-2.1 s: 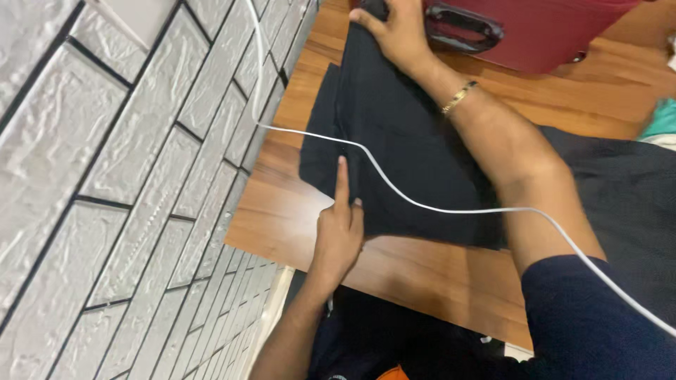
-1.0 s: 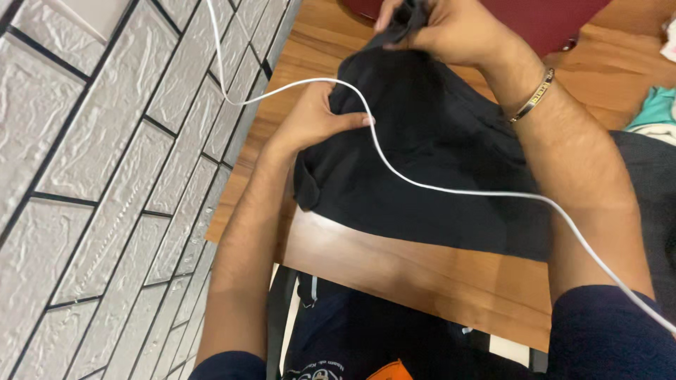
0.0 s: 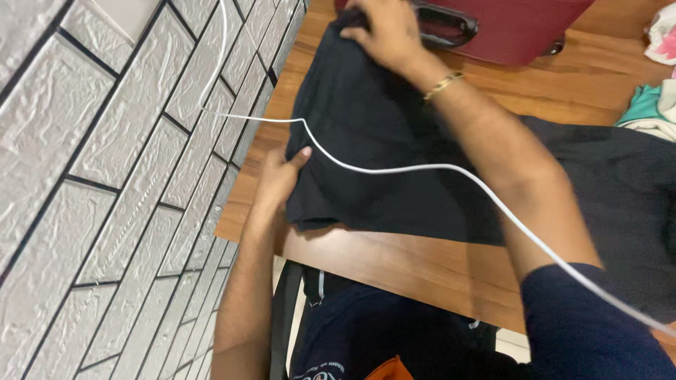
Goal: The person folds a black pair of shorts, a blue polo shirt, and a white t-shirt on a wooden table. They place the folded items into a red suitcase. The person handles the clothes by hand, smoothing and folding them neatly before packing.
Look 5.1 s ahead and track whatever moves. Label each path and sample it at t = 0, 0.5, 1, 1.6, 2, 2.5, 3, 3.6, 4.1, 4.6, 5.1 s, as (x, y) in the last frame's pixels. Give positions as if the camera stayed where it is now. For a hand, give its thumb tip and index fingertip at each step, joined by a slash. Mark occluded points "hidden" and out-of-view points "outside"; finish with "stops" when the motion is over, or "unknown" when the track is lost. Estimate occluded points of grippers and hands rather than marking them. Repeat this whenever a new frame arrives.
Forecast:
black pants: (481, 185) (507, 190) (474, 184) (539, 208) (518, 207) (526, 200) (534, 194) (522, 222) (527, 224) (519, 214) (518, 215)
left hand: (312, 153)/(310, 150) (256, 178)/(239, 168) (450, 209)/(445, 153) (520, 232)/(529, 189) (638, 287)/(653, 263) (661, 228)/(646, 218) (650, 201)/(670, 182) (648, 343)/(653, 312) (496, 174)/(499, 156) (456, 156)/(460, 140) (455, 160)/(463, 137)

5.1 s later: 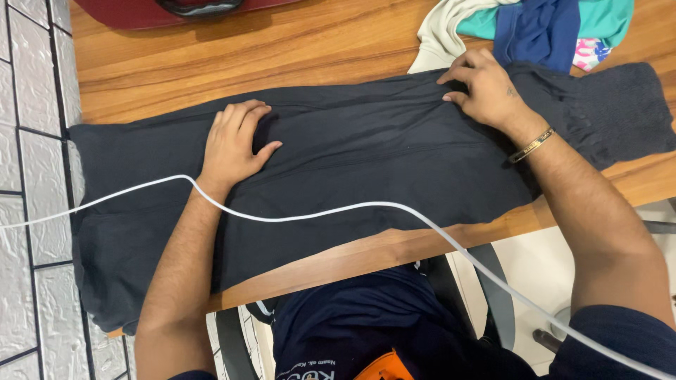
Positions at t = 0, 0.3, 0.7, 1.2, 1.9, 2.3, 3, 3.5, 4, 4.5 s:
black pants: (359, 164) (358, 156) (363, 160) (367, 157) (353, 155) (351, 155) (375, 160) (404, 166) (331, 174) (293, 194)
left hand: (279, 145)/(269, 120) (278, 143)/(269, 136) (277, 150)/(272, 107) (292, 131)/(280, 128) (183, 129)/(176, 113) (127, 120)/(112, 103) (335, 189)/(310, 134) (261, 196)/(233, 162) (167, 219)/(129, 208) (150, 272)/(86, 303)
right hand: (442, 101)/(440, 82) (443, 89)/(441, 73) (458, 71)/(462, 64) (461, 64)/(468, 56) (454, 66)/(470, 61) (455, 66)/(474, 59) (386, 182)/(389, 139) (551, 116)/(582, 84) (255, 164)/(252, 128) (148, 162)/(119, 131)

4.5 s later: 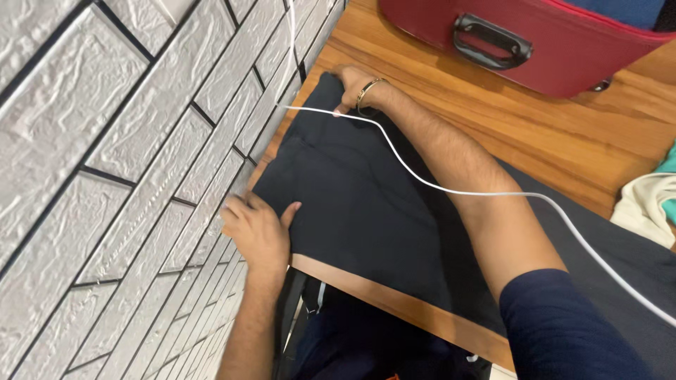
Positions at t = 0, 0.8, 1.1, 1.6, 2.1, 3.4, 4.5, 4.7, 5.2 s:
black pants: (449, 232) (522, 255) (573, 274) (601, 296) (608, 295) (518, 223) (484, 203) (478, 199) (456, 190)
left hand: (298, 204)/(241, 190) (397, 247)/(386, 229) (539, 332)/(570, 312) (576, 373)/(623, 355) (472, 252)/(447, 225) (521, 271)/(514, 215) (524, 287)/(509, 247) (523, 264)/(508, 243) (428, 115)/(440, 131)
right hand: (338, 113)/(336, 74) (473, 90)/(469, 75) (597, 175)/(590, 156) (613, 187)/(625, 166) (519, 235)/(548, 192) outside (613, 268)/(658, 276) (587, 270)/(634, 274) (458, 180)/(481, 136)

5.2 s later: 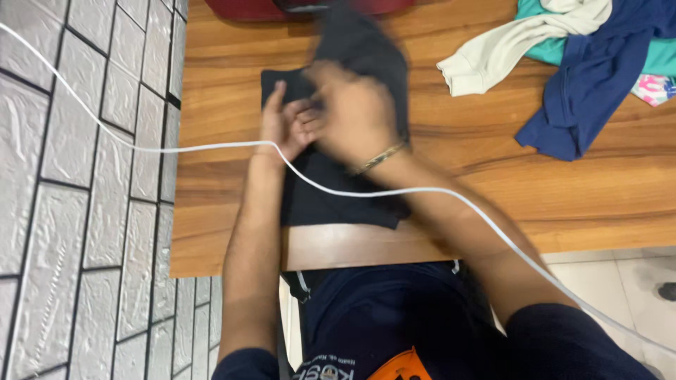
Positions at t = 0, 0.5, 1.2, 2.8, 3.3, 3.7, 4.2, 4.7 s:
black pants: (343, 132) (303, 132) (313, 145) outside outside outside outside outside
off-white long-sleeved shirt: (528, 37) (528, 37) (528, 37) (528, 37) (528, 37) (528, 37) outside (540, 10)
left hand: (290, 83)/(314, 91) (257, 106)/(247, 98) (275, 135)/(260, 127) outside outside outside (447, 47)/(450, 10) (449, 92)/(450, 86)
right hand: (323, 122)/(317, 77) (287, 203)/(280, 161) (347, 132)/(364, 116) outside unknown

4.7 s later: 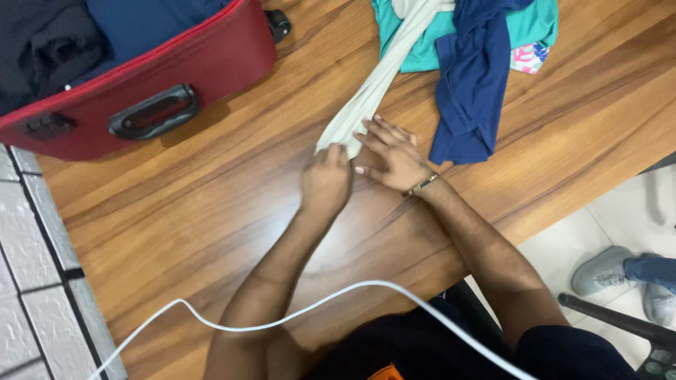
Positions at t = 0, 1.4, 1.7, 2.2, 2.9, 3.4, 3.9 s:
blue polo shirt: (473, 74) hidden (323, 133) (272, 184) (300, 165) (422, 32) (393, 45)
off-white long-sleeved shirt: (386, 69) (362, 107) (444, 71) (444, 71) (444, 71) outside (494, 115)
left hand: (345, 162)/(343, 155) (315, 178)/(292, 135) (280, 243)/(265, 185) (147, 307)/(160, 271) (239, 203)/(192, 190) (416, 44)/(381, 16) (406, 130)/(408, 100)

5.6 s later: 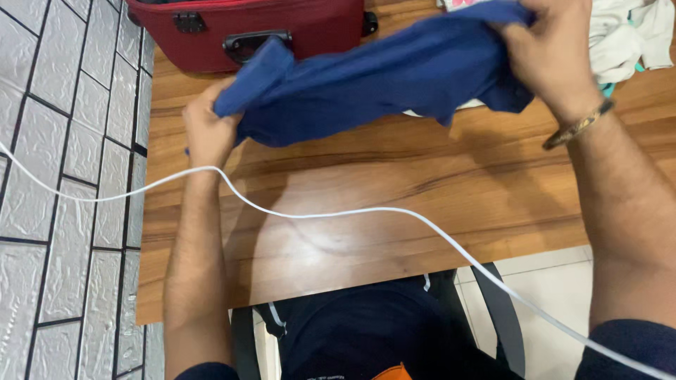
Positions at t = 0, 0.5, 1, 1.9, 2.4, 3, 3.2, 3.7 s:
blue polo shirt: (380, 79) (355, 71) (401, 138) (382, 156) (381, 156) (363, 162) (364, 160) (368, 152)
left hand: (247, 114)/(249, 93) (185, 34)/(194, 7) (323, 129)/(316, 114) (367, 210)/(355, 195) (369, 208)/(350, 199) (320, 180)/(295, 137) (315, 180)/(327, 127) (341, 124)/(328, 119)

